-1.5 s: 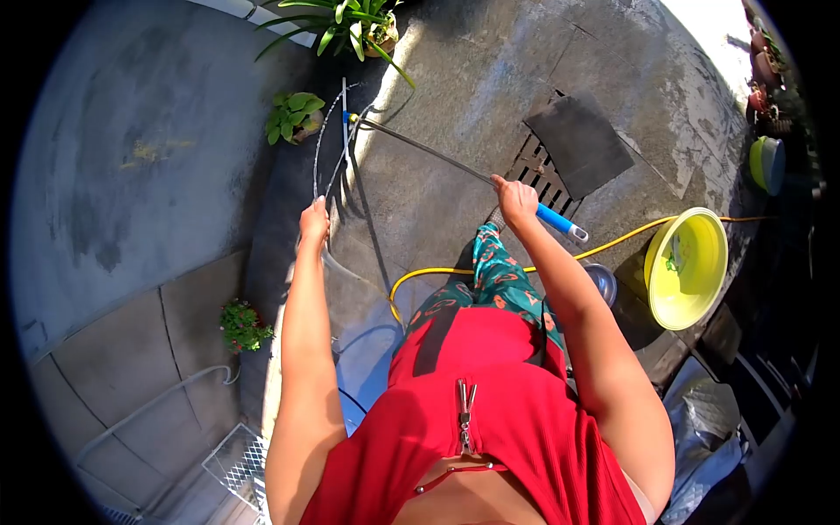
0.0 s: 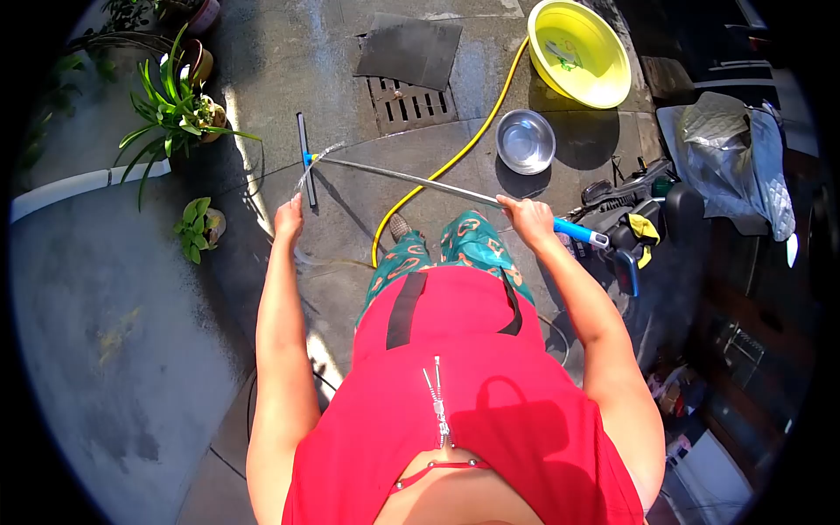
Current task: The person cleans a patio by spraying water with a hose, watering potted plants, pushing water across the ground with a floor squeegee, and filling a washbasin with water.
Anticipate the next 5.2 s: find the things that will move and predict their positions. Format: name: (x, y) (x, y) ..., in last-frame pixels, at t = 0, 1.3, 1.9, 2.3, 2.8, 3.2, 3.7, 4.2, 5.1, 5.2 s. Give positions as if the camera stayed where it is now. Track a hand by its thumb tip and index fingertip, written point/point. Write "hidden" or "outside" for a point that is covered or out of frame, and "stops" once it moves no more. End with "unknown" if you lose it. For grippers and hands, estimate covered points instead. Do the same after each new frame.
floor squeegee with blue grip: (427, 182) (530, 169) (574, 143) (576, 105) (579, 52) (583, 20) outside (557, 14) (544, 36) (545, 36)
yellow garden hose: (383, 226) (460, 201) (470, 181) (486, 166) (572, 84) (570, 51) (531, 17) (539, 34) (552, 53) (552, 53)
yellow plastic washbasin: (579, 52) (579, 52) (579, 52) (579, 52) (579, 52) (579, 52) (579, 52) (579, 52) (579, 52) (560, 61)
left hand: (297, 193)/(299, 214) (454, 93)/(437, 109) (466, 73)/(448, 86) (456, 51)/(440, 65) outside outside outside (548, 1)/(534, 4) (553, 22)/(546, 27) (553, 22)/(547, 28)
right hand: (506, 210)/(502, 198) (585, 242)/(585, 229) (604, 247)/(605, 235) (603, 189)/(604, 178) (601, 115)/(598, 110) (601, 70)/(599, 67) (581, 25)/(577, 32) (568, 38)/(562, 44) (567, 83)/(563, 101) (569, 84)/(563, 101)

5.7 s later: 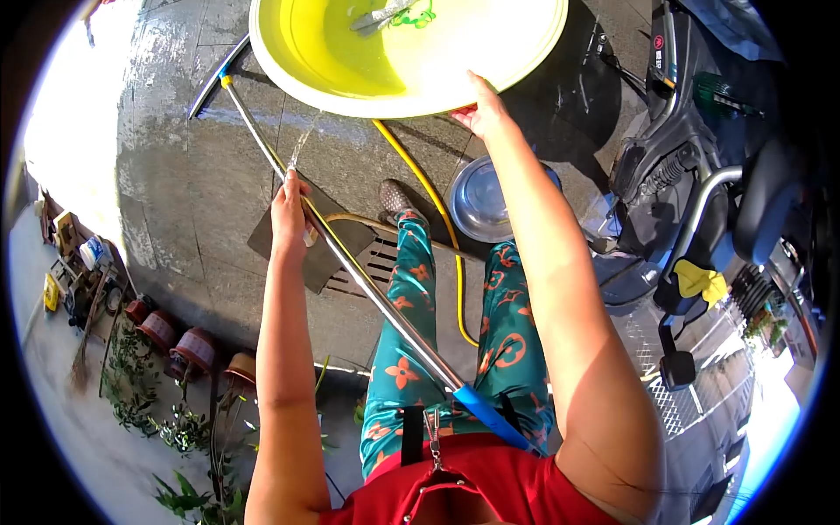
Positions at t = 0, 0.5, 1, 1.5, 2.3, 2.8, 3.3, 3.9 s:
floor squeegee with blue grip: (331, 241) (304, 244) (271, 287) (266, 287) (255, 292) (259, 307) (279, 340) (345, 407)
yellow garden hose: (374, 224) (342, 240) (309, 258) (284, 253) (277, 258) (283, 271) (293, 263) (401, 470)
yellow plastic washbasin: (407, 37) (435, 61) (417, 50) outside (229, 32) outside outside (333, 53)
small gray rag: (381, 17) (384, 4) (351, 56) (298, 18) hidden hidden (144, 111) hidden
left hand: (291, 172)/(308, 191) (253, 175)/(274, 196) (219, 229)/(240, 248) (216, 240)/(238, 256) (204, 245)/(225, 257) (204, 262)/(227, 274) (207, 302)/(231, 309) (289, 409)/(317, 400)
right hand: (468, 69)/(459, 84) (523, 137)/(525, 143) (519, 38)/(532, 36) outside (150, 130)/(143, 125) (148, 62)/(145, 38) (194, 105)/(191, 84) (279, 76)/(281, 26)

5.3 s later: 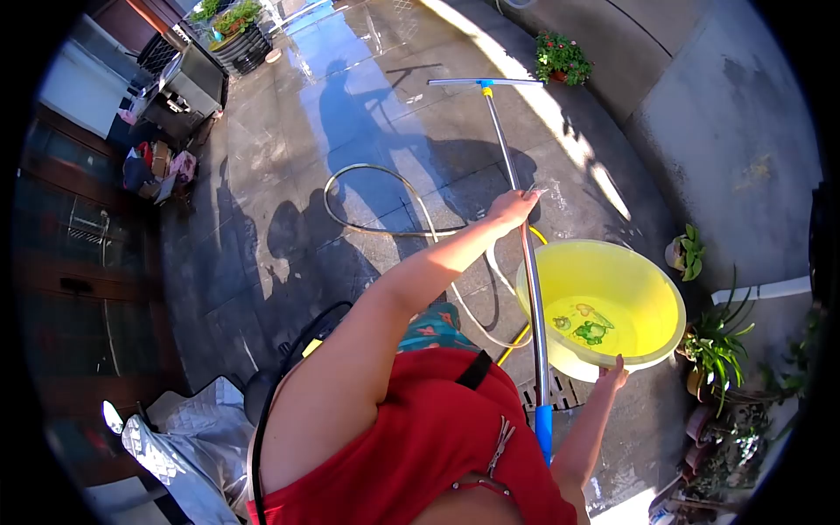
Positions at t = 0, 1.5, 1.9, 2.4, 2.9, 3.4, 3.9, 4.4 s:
floor squeegee with blue grip: (525, 236) (343, 110) (317, 117) (297, 100) (375, 109) (383, 123) (372, 107) (340, 98)
yellow garden hose: (407, 184) (382, 144) (374, 147) (339, 185) (358, 177) (377, 186) (302, 173) (302, 173)
yellow plastic washbasin: (600, 308) (436, 118) (394, 112) stops
left hand: (538, 192)/(525, 208) (322, 86)/(325, 98) (301, 101)/(306, 110) (291, 90)/(300, 97) (282, 57)/(290, 66) (327, 20)/(330, 34) (319, 130)/(320, 142) (298, 164)/(300, 165)
right hand: (619, 354)/(624, 357) (426, 77)/(435, 81) (361, 102)/(370, 108) (279, 96)/(298, 96) (363, 136)/(384, 126) (354, 181)/(377, 169) (364, 148)/(372, 126) (358, 136)/(359, 118)

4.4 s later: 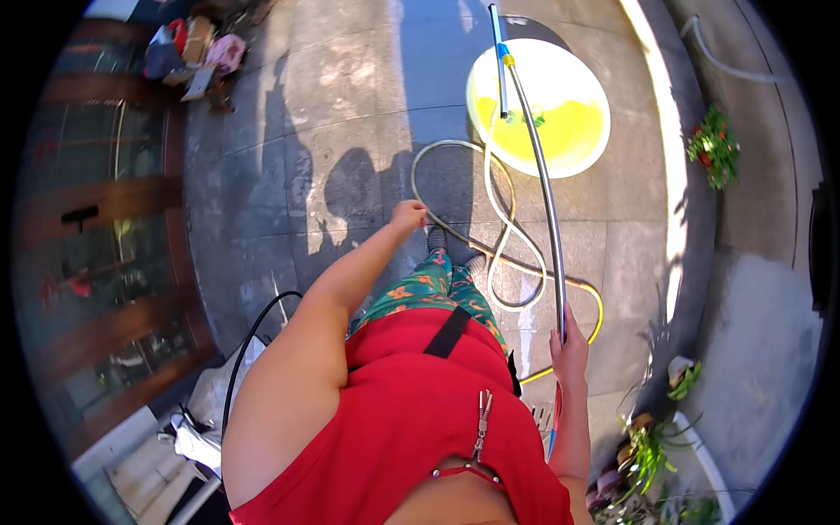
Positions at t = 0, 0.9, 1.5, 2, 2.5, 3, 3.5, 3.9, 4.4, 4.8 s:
floor squeegee with blue grip: (550, 203) (307, 237) (279, 133) (246, 172) (266, 52) outside outside outside outside outside
left hand: (425, 211)/(427, 211) (312, 238)/(305, 239) (332, 111)/(331, 113) (275, 173)/(271, 175) (299, 69)/(300, 66) outside outside outside outside outside
right hand: (556, 334)/(570, 304) (348, 234)/(339, 213) (237, 134)/(233, 117) (252, 119)/(247, 110) outside outside outside outside outside outside

